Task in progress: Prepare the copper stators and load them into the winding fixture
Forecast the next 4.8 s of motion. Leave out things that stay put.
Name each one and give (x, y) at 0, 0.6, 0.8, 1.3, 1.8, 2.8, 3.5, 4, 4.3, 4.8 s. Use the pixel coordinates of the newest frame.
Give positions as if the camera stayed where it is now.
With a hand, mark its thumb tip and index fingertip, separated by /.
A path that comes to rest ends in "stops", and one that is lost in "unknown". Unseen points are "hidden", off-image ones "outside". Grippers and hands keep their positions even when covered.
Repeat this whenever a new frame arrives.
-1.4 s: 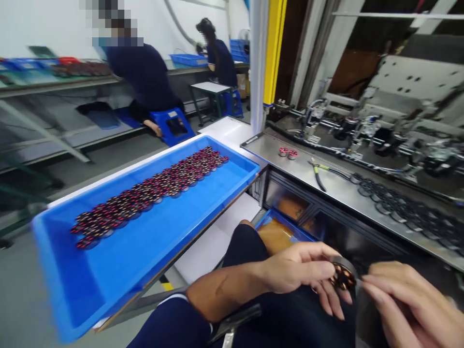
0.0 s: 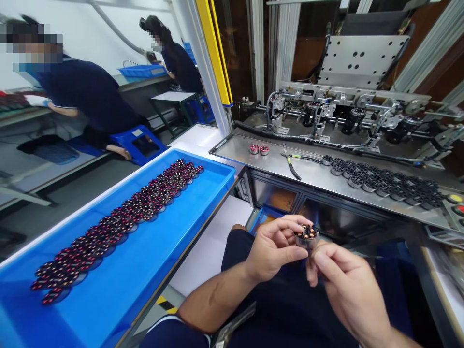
copper-wound stator: (307, 237) (316, 252) (315, 253) (312, 252) (308, 257) (268, 250) (245, 224) (269, 225) (286, 233) (287, 236)
green and black cutting pliers: (291, 160) (291, 160) (291, 160) (291, 160) (291, 160) (291, 160) (295, 160) (313, 277) (318, 275) (314, 275)
left hand: (310, 260)/(300, 234) (312, 283)/(302, 218) (321, 286)/(316, 239) (320, 277)/(320, 241) (309, 265)/(326, 252) (274, 266)/(277, 241) (245, 226)/(248, 216) (272, 229)/(272, 218) (295, 247)/(291, 224) (296, 250)/(291, 226)
right hand: (316, 253)/(315, 272) (317, 265)/(312, 243) (316, 262)/(323, 245) (332, 266)/(333, 273) (348, 262)/(346, 264) (309, 228)/(307, 231) (291, 162)/(293, 162) (308, 293)/(301, 268) (316, 293)/(309, 257) (313, 294)/(304, 259)

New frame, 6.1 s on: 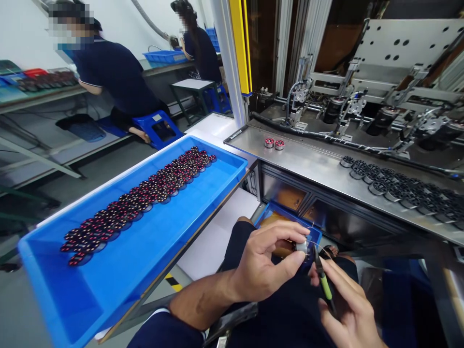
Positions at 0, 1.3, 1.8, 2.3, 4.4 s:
green and black cutting pliers: (323, 280) hidden hidden (329, 297) hidden
left hand: (302, 258)/(308, 244) (303, 266)/(314, 258) (300, 265)/(302, 260) (297, 261)/(298, 256) (190, 204)/(186, 194)

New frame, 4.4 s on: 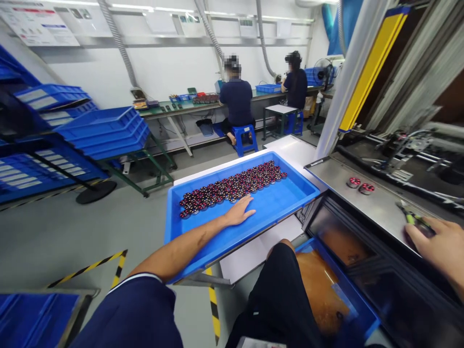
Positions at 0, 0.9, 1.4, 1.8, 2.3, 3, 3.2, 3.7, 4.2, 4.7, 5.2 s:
red-wound stator: (354, 183) (361, 183) outside outside outside outside outside outside outside outside outside
green and black cutting pliers: hidden (422, 224) (435, 235) stops
left hand: (258, 211)/(256, 200) (373, 195)/(375, 169) outside/(438, 326) outside/(456, 346) outside/(439, 327) outside outside outside outside outside outside

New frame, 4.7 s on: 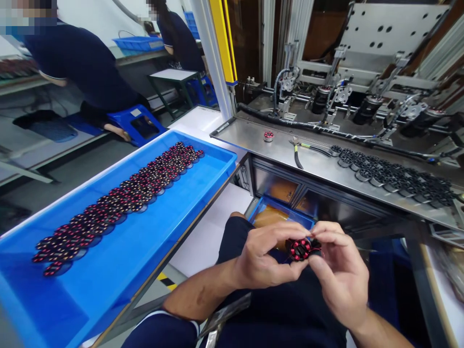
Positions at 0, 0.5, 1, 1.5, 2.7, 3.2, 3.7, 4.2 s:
red-wound stator: (300, 248) (290, 240) (295, 249) (297, 249) (307, 255) (308, 250) (308, 252) (314, 247)
left hand: (310, 265)/(314, 238) (302, 262)/(299, 230) (305, 270)/(308, 238) (303, 269)/(309, 238) (320, 282)/(312, 244) (296, 270)/(309, 243) (286, 266)/(289, 249) (306, 279)/(302, 245)
right hand: (314, 251)/(318, 243) (308, 259)/(309, 256) (317, 257)/(314, 260) (317, 261)/(315, 265) (324, 265)/(321, 268) (326, 256)/(324, 260) (328, 252)/(324, 261) (335, 256)/(331, 261)

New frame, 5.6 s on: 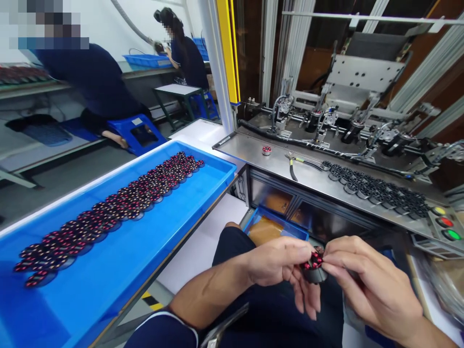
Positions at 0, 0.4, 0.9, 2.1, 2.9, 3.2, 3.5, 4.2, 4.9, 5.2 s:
red-wound stator: (314, 267) (315, 253) (315, 238) (320, 244) (314, 236) (322, 252) (326, 253) (321, 251) (322, 261) (290, 266)
left hand: (309, 247)/(320, 272) (297, 241)/(303, 232) (308, 261)/(301, 222) (324, 276)/(316, 229) (317, 259)/(307, 234) (319, 279)/(314, 248) (323, 281)/(319, 237) (324, 278)/(329, 242) (318, 271)/(343, 260) (289, 283)/(303, 257)
right hand: (329, 262)/(324, 264) (335, 252)/(334, 261) (343, 239)/(341, 249) (349, 244)/(348, 254) (318, 255)/(311, 270) (336, 259)/(306, 252) (320, 262)/(331, 244) (336, 261)/(339, 271) (341, 269)/(344, 280) (328, 231)/(331, 237)

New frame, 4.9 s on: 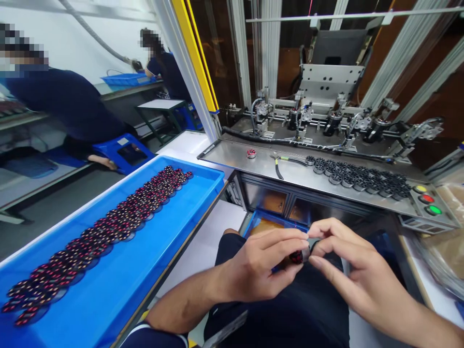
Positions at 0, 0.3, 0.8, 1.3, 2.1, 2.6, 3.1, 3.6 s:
red-wound stator: (299, 253) (268, 262) (234, 220) (236, 221) (269, 232) (267, 236) stops
green and black cutting pliers: (280, 162) (280, 162) (278, 161) (282, 185) (296, 266) stops
left hand: (297, 264)/(315, 249) (270, 279)/(278, 252) (235, 224)/(238, 213) (237, 222)/(241, 214) (276, 245)/(276, 222) (269, 242)/(271, 228) stops
right hand: (317, 258)/(321, 268) (307, 224)/(311, 229) (272, 169)/(280, 159) unknown

